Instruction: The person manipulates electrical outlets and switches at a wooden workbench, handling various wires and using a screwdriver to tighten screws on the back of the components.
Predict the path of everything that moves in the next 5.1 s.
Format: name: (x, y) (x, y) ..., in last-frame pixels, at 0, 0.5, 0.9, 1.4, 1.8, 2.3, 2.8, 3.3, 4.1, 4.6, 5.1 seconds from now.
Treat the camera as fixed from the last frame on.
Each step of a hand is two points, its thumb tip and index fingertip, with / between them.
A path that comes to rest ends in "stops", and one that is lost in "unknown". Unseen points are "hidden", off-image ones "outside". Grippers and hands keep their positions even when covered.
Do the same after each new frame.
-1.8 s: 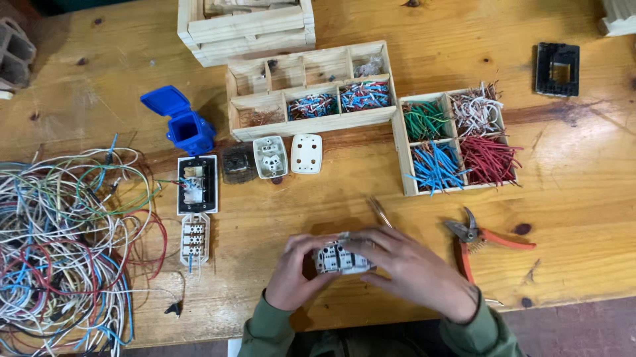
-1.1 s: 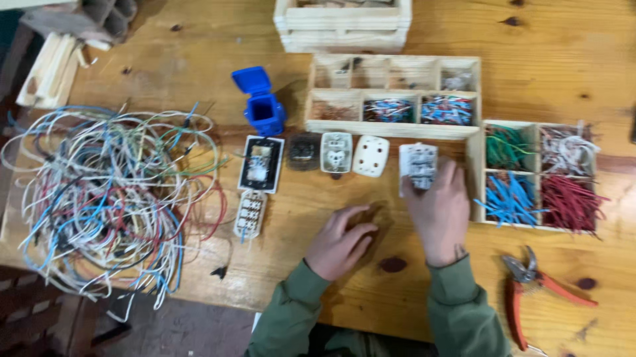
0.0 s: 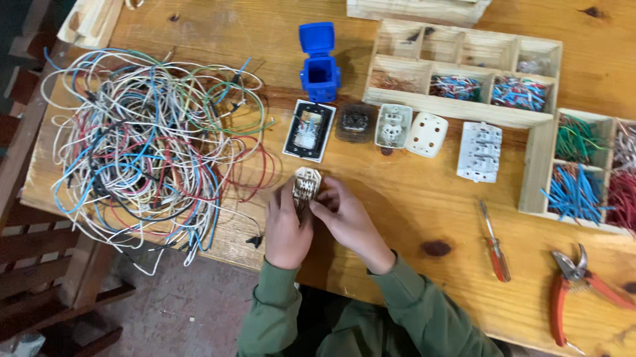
cream triple outlet with angled corners: (305, 188) (382, 233) (402, 240) (408, 240) (405, 245) (411, 244) (415, 247) stops
left hand: (310, 207)/(294, 179) (390, 244)/(386, 211) (403, 254)/(408, 224) (409, 252)/(414, 222) (393, 257)/(413, 230) (395, 248)/(419, 229) (399, 252)/(422, 233) (400, 250)/(424, 231) (400, 258)/(427, 233) (413, 267)/(425, 231) (417, 259)/(423, 228)
right hand: (307, 208)/(322, 182) (394, 250)/(404, 230) (417, 252)/(426, 246) (429, 249)/(430, 247) (432, 262)/(428, 261) (441, 261)/(441, 250) (443, 256)/(441, 256) (444, 253)/(440, 252) (442, 261)/(446, 258) (444, 256)/(448, 253) (473, 245)/(485, 240)

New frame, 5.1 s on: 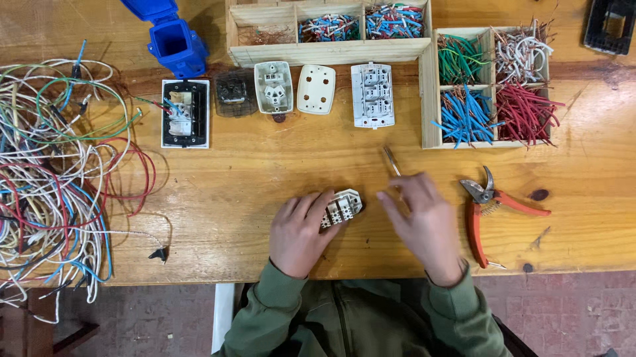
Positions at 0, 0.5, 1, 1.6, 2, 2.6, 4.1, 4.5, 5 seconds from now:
cream triple outlet with angled corners: (337, 209) (328, 196) stops
orange-handled screwdriver: (400, 178) (408, 218) (376, 221) (365, 217) (345, 213) (339, 209) (359, 202) (352, 211) (356, 207)
left hand: (337, 223)/(331, 191) (338, 201)/(317, 183) (339, 203)/(315, 182) (337, 204)/(315, 181) (335, 205)/(314, 185) (336, 204)/(311, 183) (337, 202)/(316, 177) stops
right hand: (381, 196)/(390, 188) (399, 221)/(416, 216) (376, 211)/(389, 223) (348, 237)/(390, 221) (361, 212)/(354, 205) (372, 221)/(349, 205) (375, 199)/(380, 207) (366, 205)/(368, 214) (373, 201)/(379, 210)

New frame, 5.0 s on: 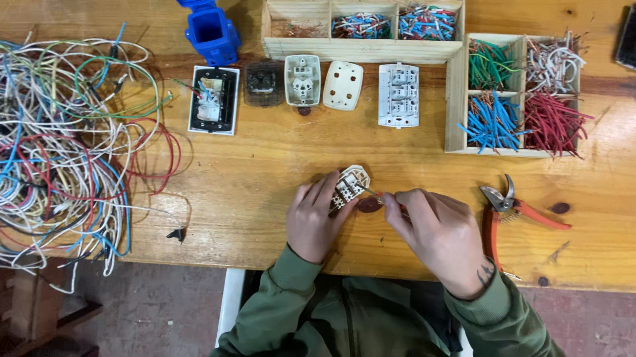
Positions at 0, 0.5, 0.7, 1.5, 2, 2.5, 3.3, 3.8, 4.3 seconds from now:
orange-handled screwdriver: (381, 200) (385, 207) (383, 200) hidden hidden (359, 201) (365, 204) hidden hidden
right hand: (397, 196)/(403, 206) (383, 201)/(390, 203) (383, 204)/(399, 189) (395, 203)/(369, 188) (388, 200)/(375, 194) (368, 199)/(381, 215) (361, 204)/(390, 214) (370, 216)/(343, 211) (346, 234)/(362, 214)

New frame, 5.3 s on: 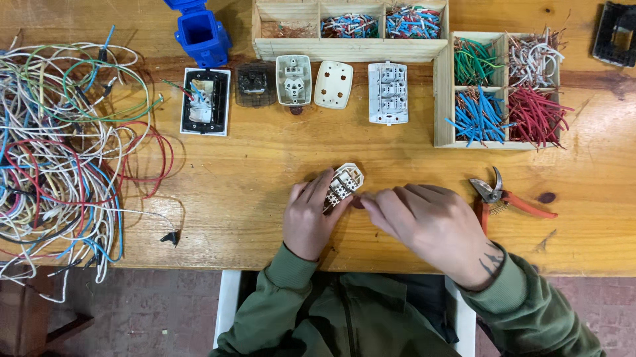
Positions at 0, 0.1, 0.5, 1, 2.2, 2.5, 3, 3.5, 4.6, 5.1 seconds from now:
orange-handled screwdriver: (361, 198) (363, 200) (364, 202) (358, 199) (372, 202) (367, 201) (361, 197) hidden (372, 212) (361, 210)
right hand: (366, 201)/(396, 214) (373, 200)/(385, 210) (375, 198)/(389, 214) (367, 214)/(375, 217) (382, 204)/(391, 207) (372, 201)/(381, 209) (374, 202)/(370, 200) (361, 206)/(365, 200) (372, 203)/(381, 213) (354, 207)/(369, 201)

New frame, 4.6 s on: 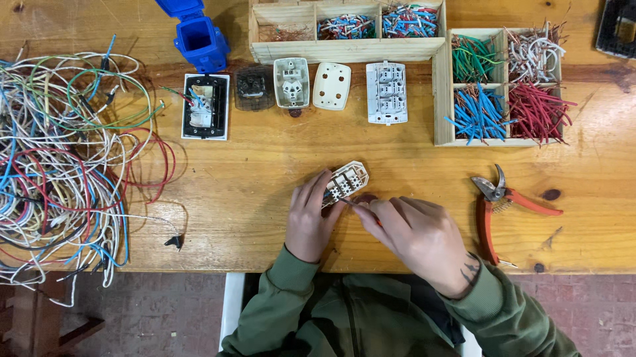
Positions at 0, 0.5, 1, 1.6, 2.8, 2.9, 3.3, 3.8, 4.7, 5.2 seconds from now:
cream triple outlet with angled corners: (343, 184) (342, 185) (341, 185) (341, 185) (334, 181) (330, 180) (328, 180) (316, 176) (341, 189) (334, 186)
orange-handled screwdriver: (366, 213) (355, 212) hidden hidden (413, 188) stops
short blue wire with copper end: hidden hidden hidden hidden hidden (343, 208) (342, 207) (333, 202) (342, 221) (340, 216)
short white wire: hidden hidden hidden hidden hidden hidden (353, 205) (347, 205) (575, 126) (554, 54)
left hand: (345, 198)/(330, 172) (343, 198)/(328, 171) (342, 196)/(329, 173) (343, 198)/(327, 173) (326, 187)/(322, 174) (322, 187)/(315, 166) (323, 183)/(322, 170) (307, 180)/(312, 172) (338, 191)/(332, 177) (332, 187)/(324, 170)
right hand: (366, 204)/(376, 214) (347, 209)/(363, 203) (340, 216)/(354, 205) (344, 222)/(355, 200) (352, 210)/(350, 176) (357, 208)/(353, 180) (356, 211)/(363, 198) (349, 210)/(349, 217) (585, 133)/(583, 137) (553, 52)/(548, 66)

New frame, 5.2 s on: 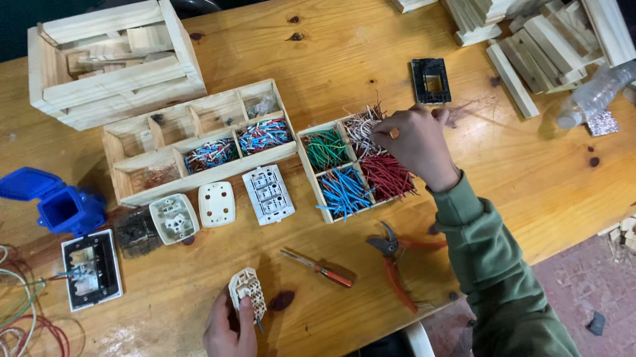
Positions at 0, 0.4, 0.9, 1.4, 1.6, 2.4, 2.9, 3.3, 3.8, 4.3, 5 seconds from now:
cream triple outlet with angled corners: (247, 296) (232, 291) (248, 294) (228, 291) (238, 291) (256, 295) (185, 325) (163, 280) stops
orange-handled screwdriver: (319, 268) (319, 268) (319, 268) (319, 268) (319, 268) (319, 268) (319, 268) (319, 268) (319, 268) (321, 269) (289, 323)
black-framed switch with white plate: (92, 270) (92, 270) (92, 270) (92, 270) (92, 270) (92, 270) (92, 270) (92, 270) (76, 284) (248, 300) (250, 285)
short blue wire with copper end: (260, 325) (260, 313) (264, 318) (278, 323) (343, 285) hidden hidden hidden hidden hidden hidden
left hand: (244, 300)/(233, 283) (232, 300)/(223, 292) (245, 305)/(241, 299) (219, 307)/(210, 290) (234, 305)/(228, 290) (245, 305)/(246, 288) (166, 348)/(173, 327) (104, 295)/(38, 296) (86, 297)/(46, 300) (252, 321)/(223, 310) (258, 305)/(213, 291)
right hand: (375, 131)/(376, 142) (326, 271)/(328, 271) (265, 327)/(275, 332) (293, 337)/(306, 346) (352, 296)/(349, 298) (298, 321)/(293, 294) outside (156, 312)/(174, 311) (214, 341)/outside (322, 282)/(333, 269) (288, 335)/(290, 329)

